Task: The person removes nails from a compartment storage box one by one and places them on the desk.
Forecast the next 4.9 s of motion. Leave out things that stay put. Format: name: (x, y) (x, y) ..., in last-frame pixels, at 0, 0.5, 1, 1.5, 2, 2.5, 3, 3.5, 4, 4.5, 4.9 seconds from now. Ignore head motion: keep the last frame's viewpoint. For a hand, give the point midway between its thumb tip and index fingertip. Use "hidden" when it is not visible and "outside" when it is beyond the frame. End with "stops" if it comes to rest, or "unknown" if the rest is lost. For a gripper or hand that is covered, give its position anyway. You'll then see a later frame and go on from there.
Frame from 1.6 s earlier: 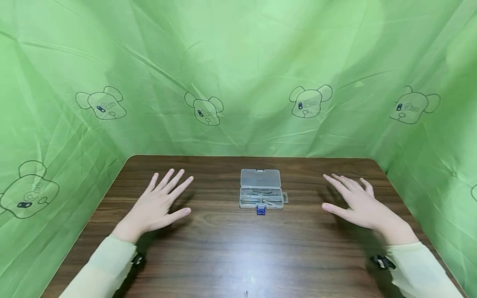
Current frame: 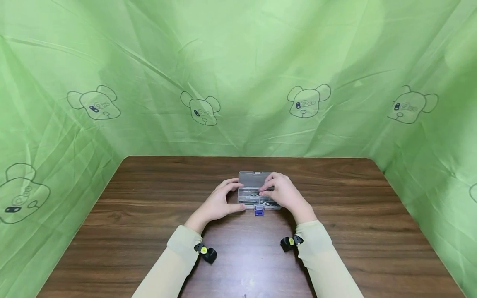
thin metal nail: hidden hidden hidden (257, 191) (278, 177) (291, 183) (289, 186) (290, 190) (287, 189) hidden hidden
left hand: (243, 197) (244, 197) (243, 198) (239, 198) (234, 198) stops
right hand: (259, 194) (260, 196) (261, 196) (257, 193) (280, 181) (291, 188) (290, 189) (291, 190) (289, 189) (262, 189) (250, 193)

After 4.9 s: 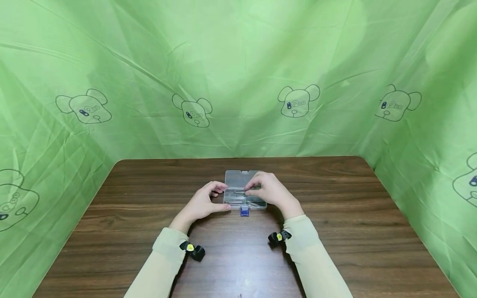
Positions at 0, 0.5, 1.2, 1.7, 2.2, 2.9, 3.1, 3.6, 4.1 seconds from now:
thin metal nail: hidden hidden hidden hidden (242, 193) (244, 179) (248, 181) (273, 173) (287, 179)
right hand: (244, 193) (243, 195) (243, 199) (244, 200) (242, 195) (243, 183) (247, 183) (274, 178) (287, 183)

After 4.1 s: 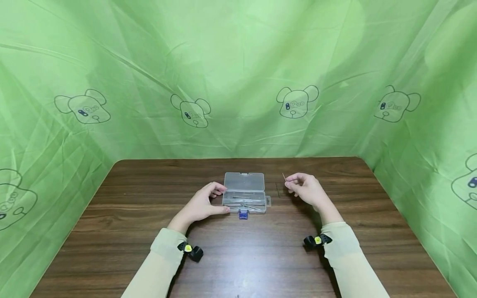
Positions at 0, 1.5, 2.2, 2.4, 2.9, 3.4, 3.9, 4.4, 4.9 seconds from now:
thin metal nail: (285, 180) (284, 190) hidden hidden hidden (284, 190) stops
right hand: (285, 184) (284, 191) (278, 182) (265, 185) (242, 192) (240, 196) (240, 199) (240, 201) (238, 193)

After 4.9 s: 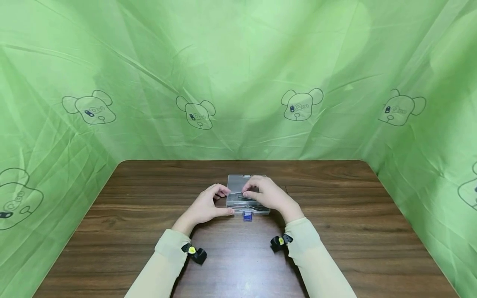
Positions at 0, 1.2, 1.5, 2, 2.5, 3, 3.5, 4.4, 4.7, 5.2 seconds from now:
thin metal nail: (242, 194) (291, 177) (297, 184) (293, 188) (293, 192) stops
right hand: (242, 195) (292, 180) (297, 188) (294, 190) (294, 192) (293, 190) (262, 190) (247, 199) stops

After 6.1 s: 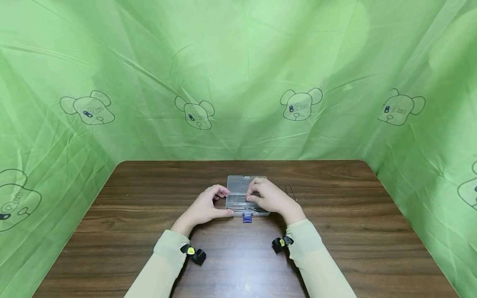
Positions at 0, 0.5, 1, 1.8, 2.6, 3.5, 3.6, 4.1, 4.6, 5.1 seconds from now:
thin metal nail: (247, 196) (256, 185) (287, 174) (302, 190) stops
right hand: (247, 201) (257, 188) (288, 179) (304, 192) (302, 194) (267, 185) (259, 186) (244, 200) (243, 202) (250, 202)

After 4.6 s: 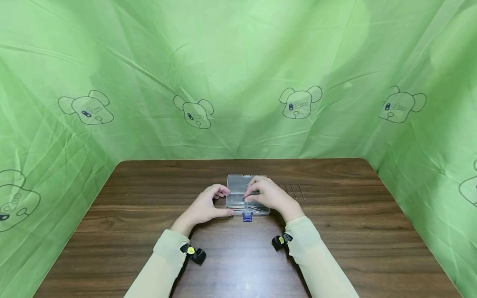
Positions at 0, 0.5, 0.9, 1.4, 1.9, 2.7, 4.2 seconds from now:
thin metal nail: hidden hidden hidden (252, 198) (251, 194) (259, 178) (307, 183)
right hand: (243, 201) (250, 201) (252, 201) (253, 201) (251, 196) (258, 181) (307, 184)

